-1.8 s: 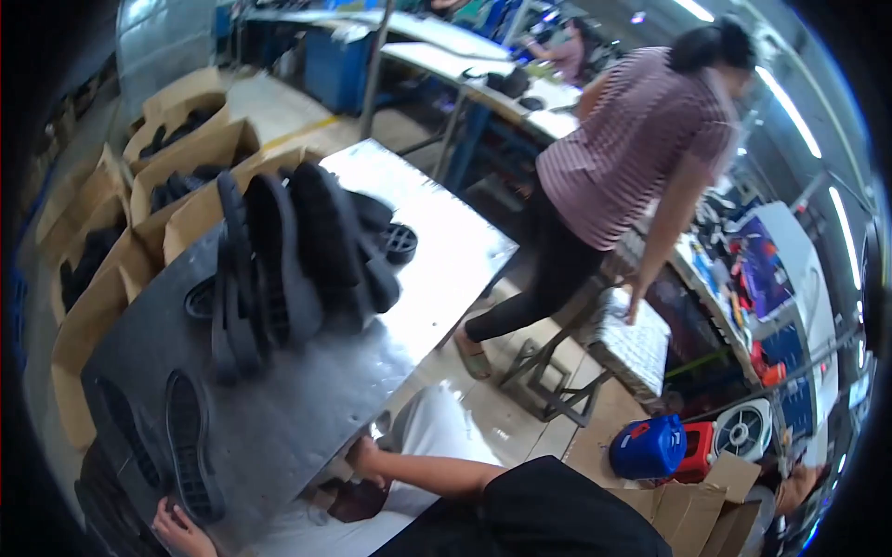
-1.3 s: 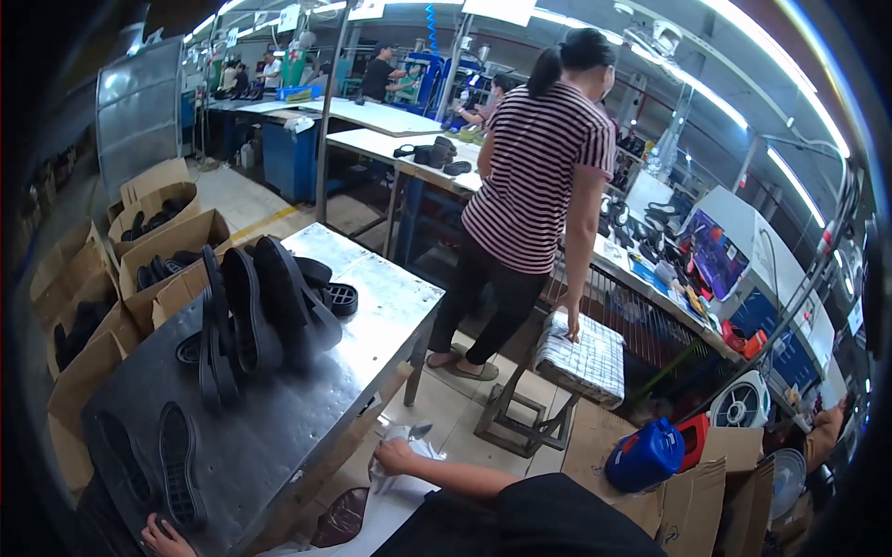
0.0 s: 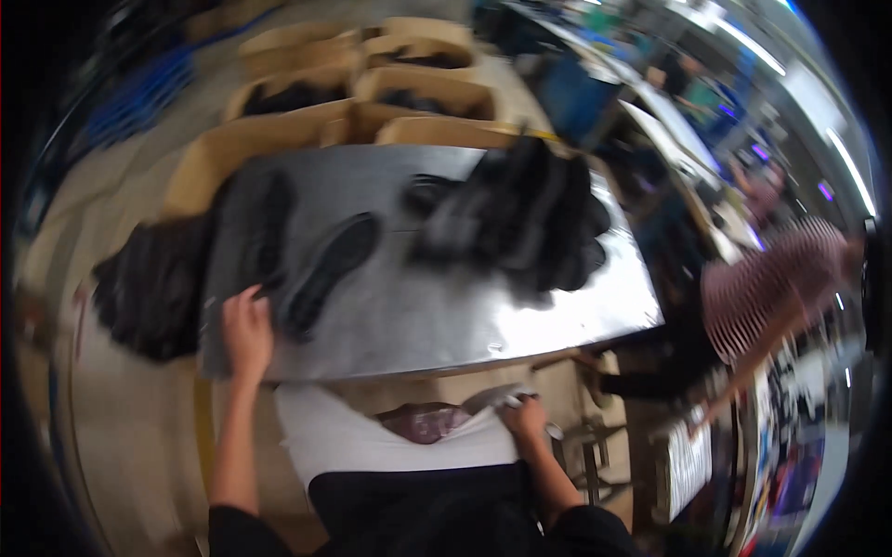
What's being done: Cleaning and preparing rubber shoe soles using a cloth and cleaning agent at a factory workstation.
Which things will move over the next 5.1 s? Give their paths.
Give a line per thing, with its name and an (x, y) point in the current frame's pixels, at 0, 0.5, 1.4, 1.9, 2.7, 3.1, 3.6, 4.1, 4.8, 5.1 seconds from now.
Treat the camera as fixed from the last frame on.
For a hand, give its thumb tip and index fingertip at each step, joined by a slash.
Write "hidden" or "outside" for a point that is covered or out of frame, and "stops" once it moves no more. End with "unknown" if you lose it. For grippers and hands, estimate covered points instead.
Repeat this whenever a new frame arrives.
black rubber shoe sole: (329, 273) (325, 275) (353, 315) (356, 316) (366, 324) (363, 323) (349, 304) (367, 305) (359, 315) (363, 307)
small white cloth strip: (516, 401) (516, 402) (463, 405) (400, 283) (391, 251) (356, 290) (681, 310) (440, 274) (354, 290) (340, 323)
left hand: (260, 302)/(255, 290) (320, 327)/(281, 284) (357, 388)/(319, 325) (366, 388)/(320, 319) (376, 393)/(332, 323) (372, 390)/(328, 323) (332, 375)/(309, 311) (360, 374)/(327, 310) stops
right hand: (505, 407)/(516, 398) (514, 407)/(521, 399) (456, 411)/(470, 399) (399, 291)/(415, 288) (387, 260)/(404, 261) (352, 294)/(369, 292) (675, 310)/(688, 310) (442, 282)/(450, 276) (365, 299)/(370, 297) (355, 334)/(356, 327)

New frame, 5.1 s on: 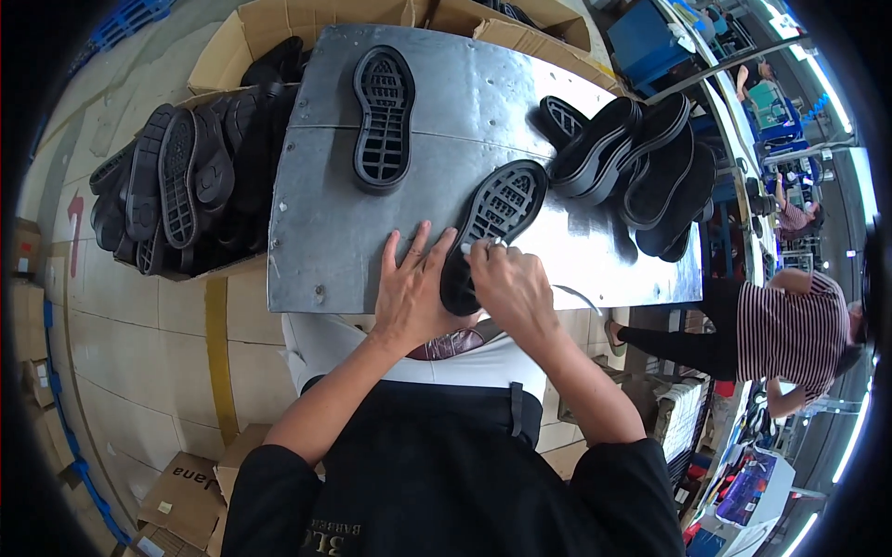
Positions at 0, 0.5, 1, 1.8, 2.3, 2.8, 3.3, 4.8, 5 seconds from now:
black rubber shoe sole: (488, 233) (481, 238) (464, 241) (509, 249) (504, 264) (505, 258) (482, 267) (471, 267) (470, 270)
small white cloth strip: (468, 249) (473, 239) (478, 253) (477, 225) (445, 245) (538, 246) (535, 238) (455, 281) (445, 315)
left hand: (474, 310)/(452, 236) (473, 311)/(444, 235) (431, 320)/(426, 240) (459, 278)/(449, 208) (450, 282)/(447, 221) (455, 276)/(456, 198) (448, 345)/(449, 352) (430, 285)/(482, 292) (426, 284)/(479, 290)
right hand: (485, 265)/(487, 257) (478, 248)/(491, 249) (475, 267)/(487, 256) (474, 233)/(487, 233) (451, 258)/(464, 251) (535, 253)/(544, 251) (527, 248)/(536, 248) (475, 295)/(476, 281) (468, 328)/(468, 314)

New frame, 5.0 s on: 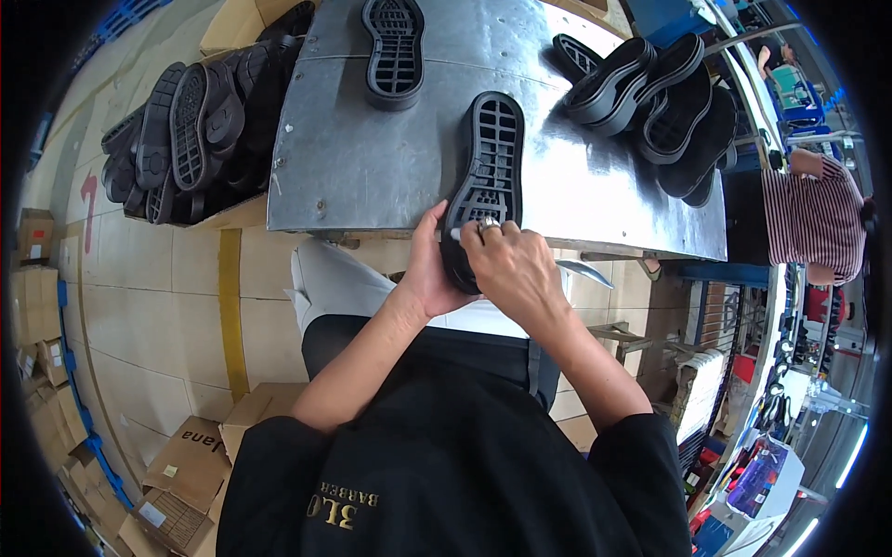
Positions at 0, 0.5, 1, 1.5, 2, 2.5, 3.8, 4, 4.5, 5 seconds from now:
black rubber shoe sole: (485, 192) (477, 183) (473, 180) (484, 96) (467, 50) stops
black rubber shoe sole: hidden hidden hidden hidden hidden (605, 67) (507, 207) stops
small white cloth strip: (457, 234) (451, 204) (508, 198) (564, 137) (537, 77) (591, 111) (544, 127) (534, 119) (511, 151) (536, 122)
left hand: (437, 203)/(495, 211) (429, 193)/(481, 213) (425, 184)/(484, 205) (326, 163)/(416, 186) (383, 180)/(390, 166) (389, 191)/(392, 177) (467, 216)/(515, 230) (471, 216)/(514, 227) (468, 216)/(512, 227) (462, 211)/(513, 227)
right hand: (482, 249)/(482, 233) (466, 217)/(471, 204) (520, 211)/(516, 189) (539, 170)/(557, 106) (540, 86)/(552, 78) (593, 120)/(592, 95) (547, 131)/(558, 141) (541, 135)/(544, 136) (529, 168)/(530, 158) (543, 133)/(551, 136)

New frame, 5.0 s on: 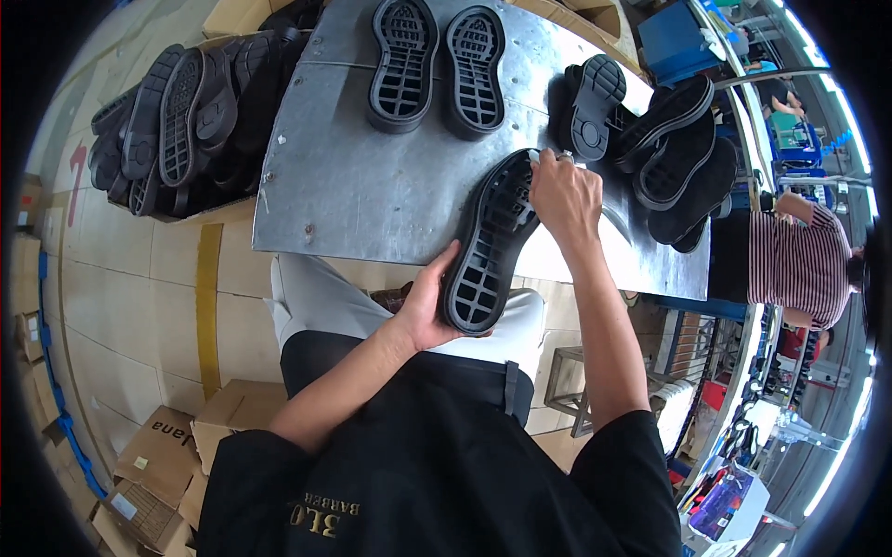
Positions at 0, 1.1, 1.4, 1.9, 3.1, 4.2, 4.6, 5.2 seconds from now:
black rubber shoe sole: (491, 242) (483, 235) (481, 236) (483, 233) (486, 246) (495, 217) (490, 222) (511, 248)
small white cloth strip: (535, 156) (505, 179) (485, 196) (462, 251) (492, 245) (459, 159) (449, 178) (545, 242)
left hand: (451, 242)/(500, 262) (433, 239)/(489, 255) (433, 240)/(484, 254) (434, 238)/(479, 250) (429, 222)/(484, 256) (448, 220)/(455, 152) (447, 215)/(460, 154) (497, 189)/(485, 153)
right hand: (541, 168)/(549, 171) (511, 188)/(522, 187) (504, 209)/(506, 203) (485, 268)/(485, 248) (500, 262)/(498, 240) (472, 189)/(477, 167) (466, 202)/(473, 181) (543, 249)/(553, 247)

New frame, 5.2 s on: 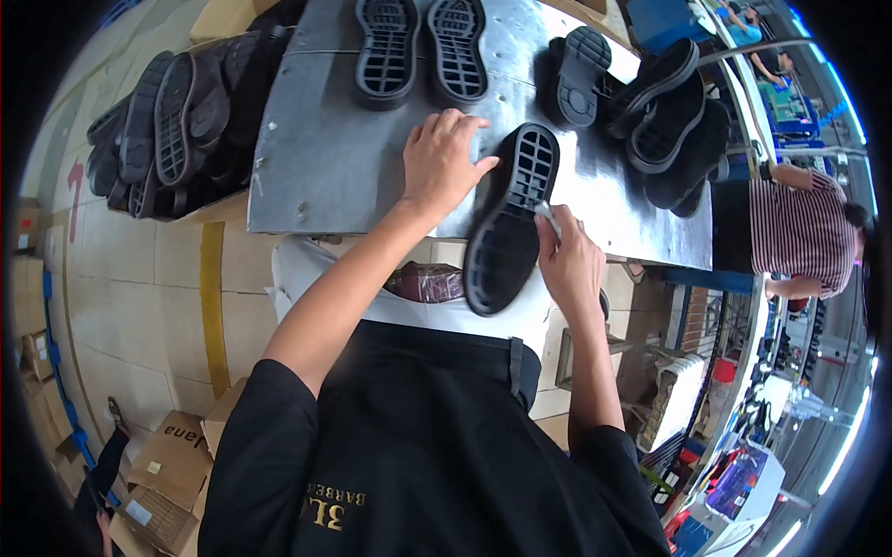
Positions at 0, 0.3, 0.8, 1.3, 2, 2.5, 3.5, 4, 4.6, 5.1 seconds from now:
black rubber shoe sole: (511, 219) (515, 221) (514, 222) (506, 203) (521, 166) (537, 188) (534, 182) (536, 188) (514, 200) (430, 31)
small white cloth strip: (545, 212) (560, 143) (531, 144) (500, 210) (545, 140) (564, 145) (502, 193) (506, 188) (561, 183) (459, 70)
left hand: (494, 162)/(480, 127) (505, 322)/(459, 231) (502, 300)/(471, 219) (496, 292)/(469, 208) (493, 242)/(465, 159) (506, 257)/(488, 177) (502, 254)/(489, 178) (494, 257)/(488, 174) (446, 252)/(469, 173) (373, 126)/(321, 84)
right hand: (543, 218)/(553, 217) (562, 147)/(572, 145) (550, 154)/(550, 150) (512, 225)/(511, 204) (544, 151)/(557, 149) (574, 158)/(575, 159) (513, 211)/(518, 203) (510, 196)/(517, 183) (552, 240)/(551, 159) (426, 81)/(489, 75)

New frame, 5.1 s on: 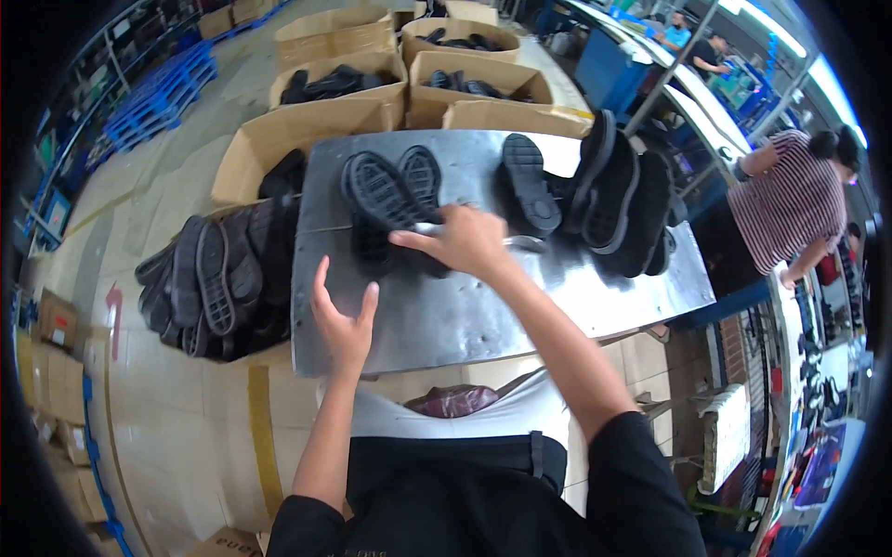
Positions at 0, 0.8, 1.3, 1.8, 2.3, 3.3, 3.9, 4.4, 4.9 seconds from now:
black rubber shoe sole: (530, 182) (523, 193) (500, 280) (487, 298) (478, 299) (480, 300) (478, 298) (480, 302) (485, 313)
small white cloth strip: (426, 230) (488, 219) (548, 370) (512, 233) (563, 239) (501, 267) (465, 325) (477, 309) (503, 287)
left hand: (374, 289)/(329, 260) (378, 306)/(363, 281) (511, 374)/(465, 303) (483, 368)/(458, 306) (488, 368)/(461, 307) (488, 369)/(458, 309) (482, 361)/(460, 311) (485, 363)/(462, 312) (458, 368)/(462, 303)
right hand: (403, 247)/(452, 225) (478, 239)/(511, 205) (529, 361)/(541, 364) (514, 239)/(525, 239) (504, 234)/(506, 236) (502, 273)/(512, 269) (484, 333)/(484, 325) (490, 317)/(492, 310) (508, 293)/(513, 283)

